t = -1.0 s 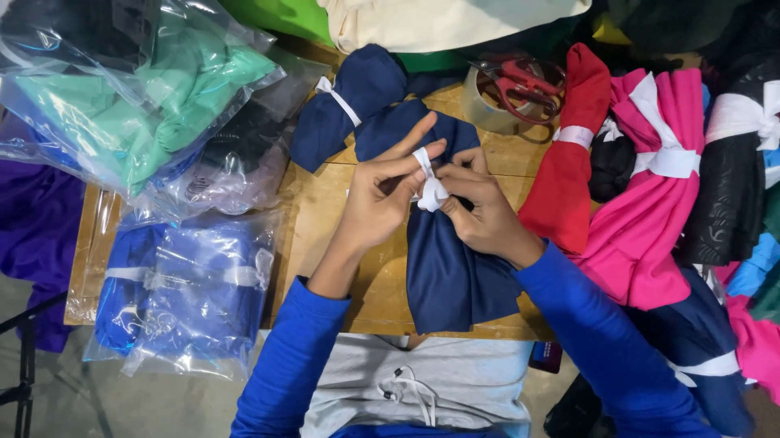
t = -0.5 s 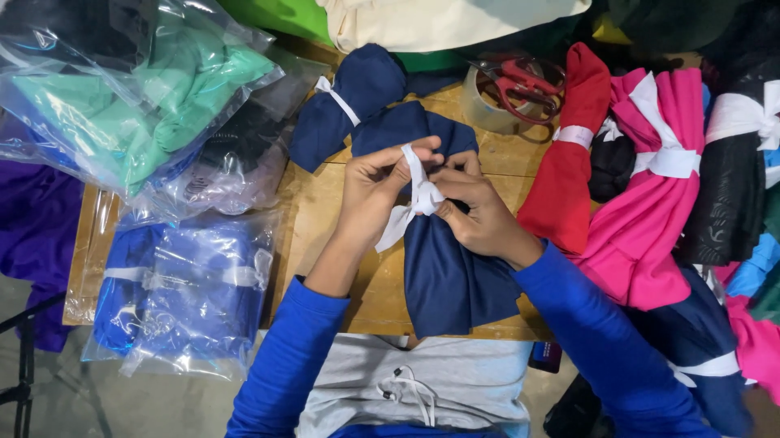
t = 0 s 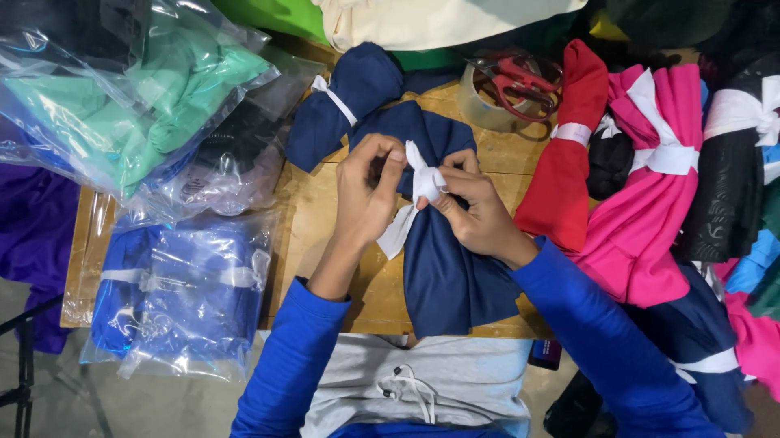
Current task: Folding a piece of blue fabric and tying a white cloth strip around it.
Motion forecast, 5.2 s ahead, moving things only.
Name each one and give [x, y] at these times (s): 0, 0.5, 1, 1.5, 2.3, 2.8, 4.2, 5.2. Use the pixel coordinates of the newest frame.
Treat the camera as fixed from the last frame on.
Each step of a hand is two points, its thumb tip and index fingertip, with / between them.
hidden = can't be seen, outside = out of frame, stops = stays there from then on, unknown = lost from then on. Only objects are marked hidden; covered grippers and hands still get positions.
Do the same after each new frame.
white cloth strip: [424, 185] [430, 173] [442, 166] [432, 173] [426, 180] [430, 179] [438, 177] [440, 164]
left hand: [395, 149]/[406, 164] [431, 167]/[435, 171] [439, 175]/[442, 167] [451, 185]/[450, 164] [442, 178]/[434, 173] [433, 162]/[433, 169] [439, 174]/[428, 173] [412, 160]/[401, 178]
right hand: [427, 195]/[424, 210] [434, 186]/[427, 199] [441, 163]/[445, 194] [441, 191]/[434, 202] [446, 164]/[436, 164] [441, 176]/[436, 174] [464, 165]/[447, 180] [488, 135]/[483, 160]

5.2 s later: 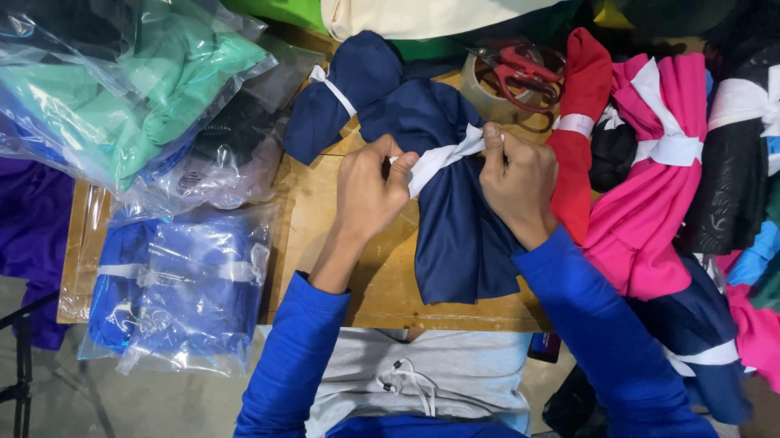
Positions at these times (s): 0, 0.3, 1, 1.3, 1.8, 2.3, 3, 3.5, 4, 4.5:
navy blue fabric: [451, 192] [451, 192] [451, 192] [451, 191] [454, 194] [467, 192] [438, 142] [425, 135] [386, 112] [370, 99]
white cloth strip: [442, 156] [440, 155] [440, 157] [436, 159] [435, 170] [428, 147] [409, 99] [401, 86] [408, 73] [403, 79]
left hand: [414, 151]/[402, 170] [407, 149]/[394, 170] [406, 150]/[398, 181] [382, 172]/[405, 127] [392, 193]/[432, 109] [416, 172]/[411, 137] [427, 134]/[395, 119] [408, 134]/[373, 101] [387, 144]/[316, 85] [393, 157]/[409, 150]
right hand: [491, 126]/[485, 151] [492, 127]/[502, 169] [489, 132]/[486, 158] [485, 148]/[478, 124] [444, 205]/[453, 98] [477, 162]/[469, 112] [473, 151]/[478, 107] [457, 148]/[470, 116] [421, 180]/[421, 157] [424, 180]/[449, 150]

